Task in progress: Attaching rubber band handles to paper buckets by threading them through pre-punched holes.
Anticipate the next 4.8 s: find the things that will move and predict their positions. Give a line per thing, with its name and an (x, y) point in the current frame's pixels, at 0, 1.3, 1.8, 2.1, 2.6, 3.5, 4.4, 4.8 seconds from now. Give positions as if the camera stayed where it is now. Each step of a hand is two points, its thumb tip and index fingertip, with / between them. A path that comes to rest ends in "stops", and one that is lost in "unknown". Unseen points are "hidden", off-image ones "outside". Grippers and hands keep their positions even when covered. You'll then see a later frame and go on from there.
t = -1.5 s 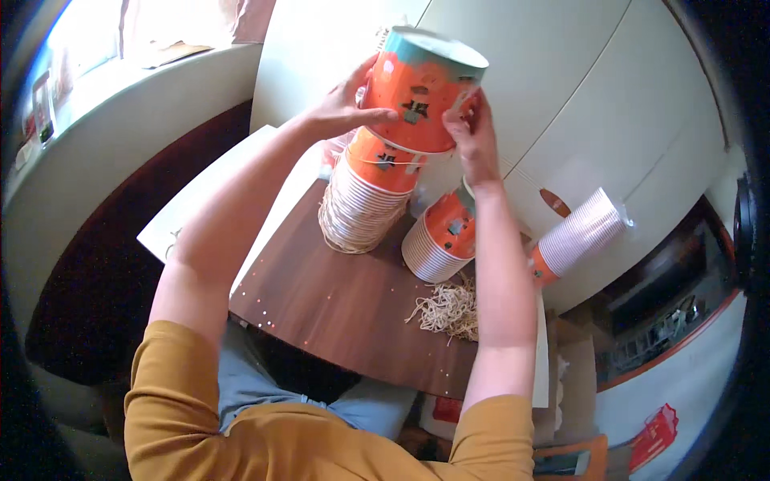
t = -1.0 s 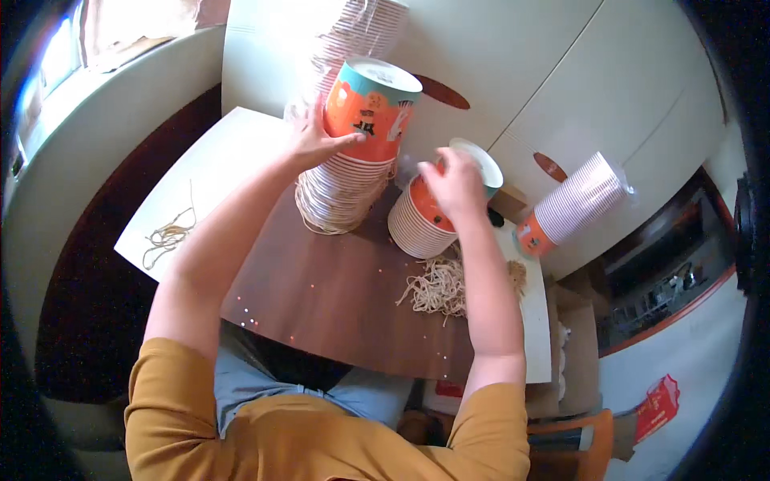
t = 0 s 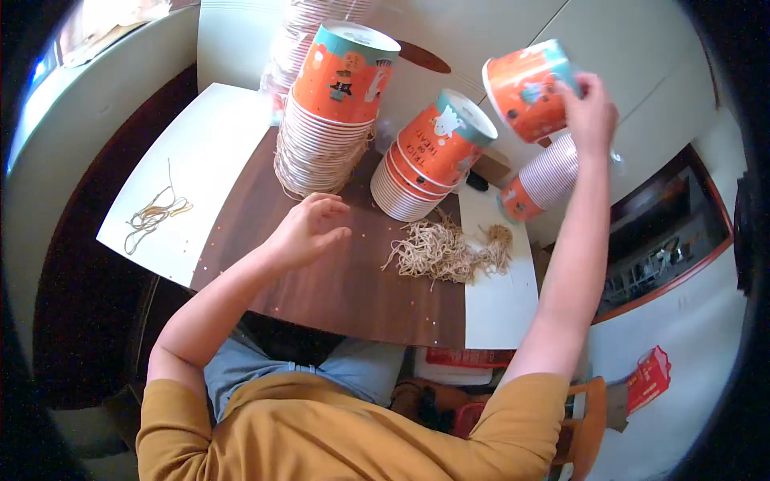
orange and teal paper bucket: (532, 90) (348, 261) stops
tan string handle: hidden hidden (412, 228) (427, 225) (438, 216) (531, 166) (500, 205) (485, 224)
left hand: (345, 233)/(344, 211) (272, 231)/(268, 204) (391, 229)/(392, 218) (420, 235)/(410, 225) (439, 222)/(434, 212) (547, 114)/(524, 116) (545, 151)/(528, 145) (480, 202)/(465, 196)
right hand: (558, 83)/(573, 83) (394, 263)/(389, 256) (417, 241)/(420, 236) (429, 229)/(431, 227) (436, 219)/(436, 217) (467, 241)/(476, 208) (447, 253)/(450, 251) (503, 222)/(487, 165)

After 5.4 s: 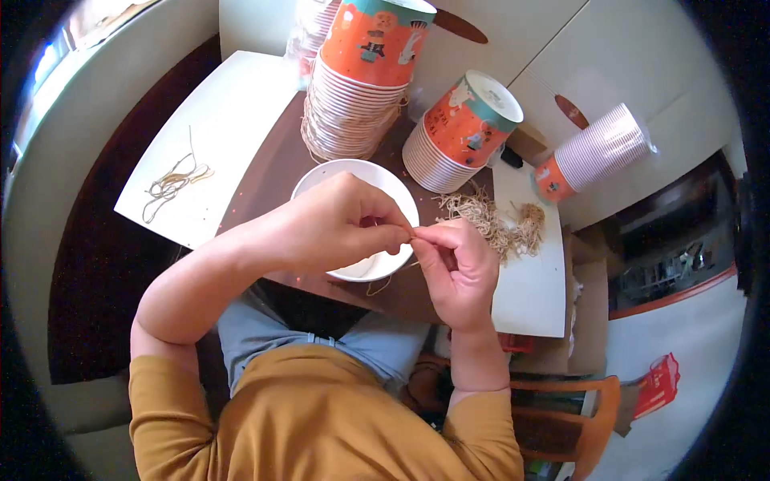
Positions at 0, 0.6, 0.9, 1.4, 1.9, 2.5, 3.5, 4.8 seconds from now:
orange and teal paper bucket: (356, 216) (356, 216) (356, 216) (356, 216) (374, 250) (374, 251) (373, 219) (366, 212)
tan string handle: (403, 255) (394, 272) (383, 285) (370, 280) (342, 211) (333, 209) (315, 245) (332, 262)
left hand: (396, 246)/(398, 243) (389, 255)/(396, 243) (368, 298)/(369, 292) (330, 248)/(336, 218) (319, 215)/(323, 203) (321, 207)/(325, 200) (303, 241)/(306, 241) (324, 264)/(325, 247)
right hand: (416, 241)/(421, 232) (406, 249)/(407, 248) (386, 289)/(387, 285) (371, 242)/(370, 242) (345, 210)/(343, 213) (337, 208)/(335, 217) (356, 286)/(366, 257) (316, 285)/(325, 280)

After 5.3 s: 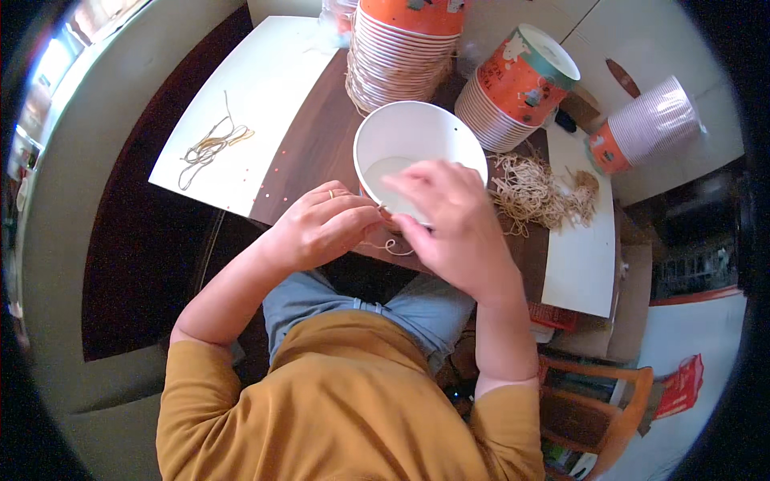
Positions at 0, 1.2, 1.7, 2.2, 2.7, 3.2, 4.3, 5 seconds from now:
orange and teal paper bucket: (419, 160) (339, 140) (337, 143) (338, 144) (327, 144) (322, 142) (346, 132) (345, 147)
tan string handle: (392, 240) (346, 221) (348, 216) (354, 222) (345, 221) (339, 216) (343, 221) (353, 235)
left hand: (368, 227)/(377, 213) (336, 213)/(331, 206) (335, 215)/(335, 204) (342, 220)/(344, 207) (333, 223)/(337, 213) (327, 222)/(327, 214) (293, 192)/(337, 196) (331, 262)/(330, 265)
right hand: (404, 218)/(404, 197) (357, 206)/(343, 202) (363, 205)/(354, 203) (365, 206)/(353, 204) (358, 201)/(349, 201) (349, 203)/(339, 196) (363, 194)/(357, 198) (363, 212)/(363, 209)

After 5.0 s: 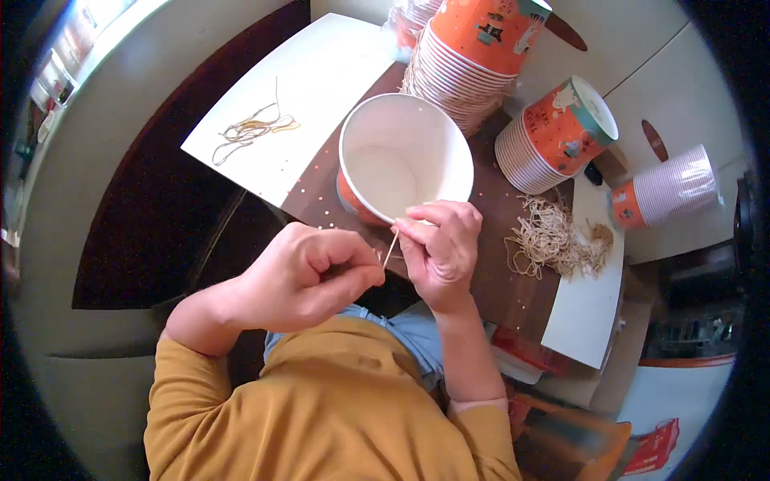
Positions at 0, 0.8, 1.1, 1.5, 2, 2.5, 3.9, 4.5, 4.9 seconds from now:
orange and teal paper bucket: (403, 162) (459, 195) (459, 195) (459, 195) (459, 195) (459, 195) (460, 211) (458, 216) (455, 216)
tan string handle: (391, 248) (456, 183) (424, 198) (462, 169) (489, 251) (446, 188) (448, 239) (453, 241) (456, 222)
left hand: (370, 270)/(367, 273) (446, 182)/(421, 183) (436, 167)/(420, 186) (418, 169)/(401, 189) (436, 189)/(421, 207) (442, 183)/(434, 206) (416, 161)/(421, 144) (441, 179)/(435, 174) (435, 158)/(423, 162)
right hand: (401, 227)/(404, 224) (458, 198)/(438, 177) (518, 167)/(507, 150) (497, 172)/(485, 182) (480, 191)/(493, 141) (450, 189)/(443, 185) (455, 167)/(454, 176) (449, 179)/(448, 180) (454, 172)/(453, 166)

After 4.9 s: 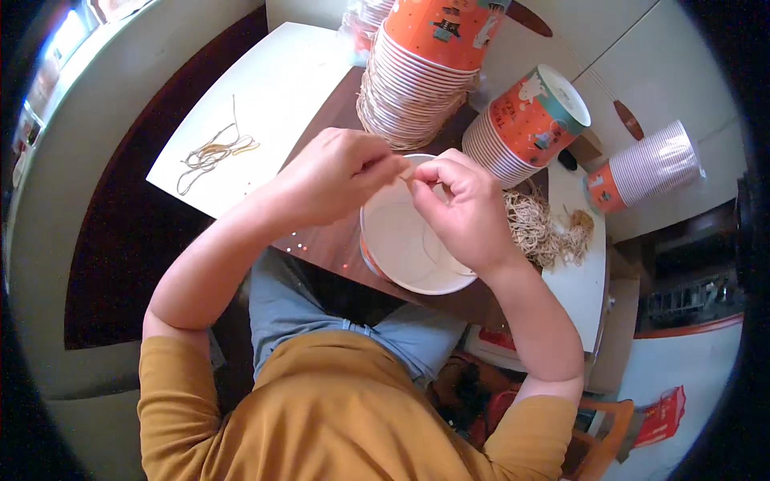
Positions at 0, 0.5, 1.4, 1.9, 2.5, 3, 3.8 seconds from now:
orange and teal paper bucket: (421, 228) (427, 229) (426, 231) (440, 188) (406, 178) (400, 178) (396, 188)
tan string handle: (423, 234) (427, 251) (427, 253) (388, 197) (438, 169) (430, 144) (428, 181)
left hand: (395, 170)/(383, 175) (370, 177)/(378, 165) (375, 181)/(384, 175) (374, 202)/(369, 200) (364, 227)/(371, 226) (381, 237)/(386, 229) (354, 240)/(351, 233)
right hand: (417, 183)/(415, 177) (399, 184)/(396, 190) (391, 181)/(390, 190) (391, 200)/(402, 184) (399, 238)/(416, 234) (378, 226)/(372, 217) (381, 247)/(387, 244)

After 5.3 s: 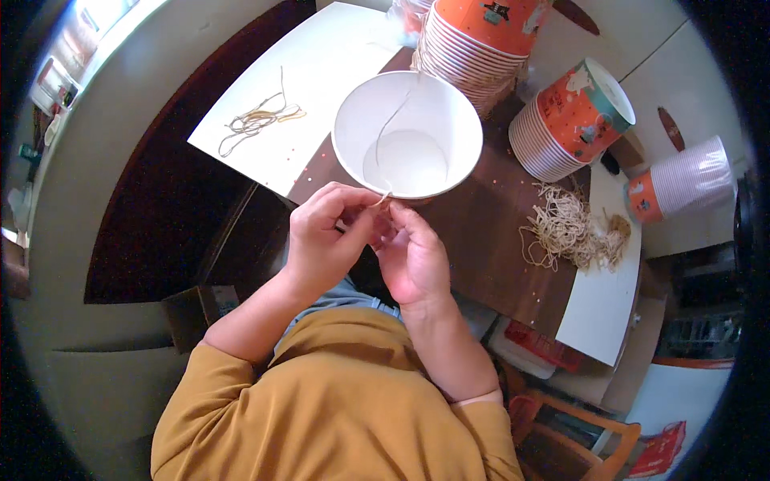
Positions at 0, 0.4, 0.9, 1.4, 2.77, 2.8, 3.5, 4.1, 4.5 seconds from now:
orange and teal paper bucket: (407, 137) (430, 150) (433, 152) (425, 142) (426, 151) (430, 151) (445, 111) outside outside
tan string handle: (385, 130) (400, 195) (426, 165) (402, 197) (409, 181) (409, 179) (384, 220) hidden hidden
left hand: (371, 208)/(373, 197) (382, 216)/(384, 200) (380, 214)/(383, 205) (375, 214)/(376, 204) (404, 142)/(404, 151) (404, 145)/(403, 152) (336, 215)/(338, 177) outside (498, 10)/outside
right hand: (398, 205)/(385, 195) (402, 203)/(392, 194) (401, 209)/(388, 198) (411, 202)/(398, 200) (416, 207)/(424, 210) (414, 207)/(421, 209) (511, 124)/(519, 102) unknown

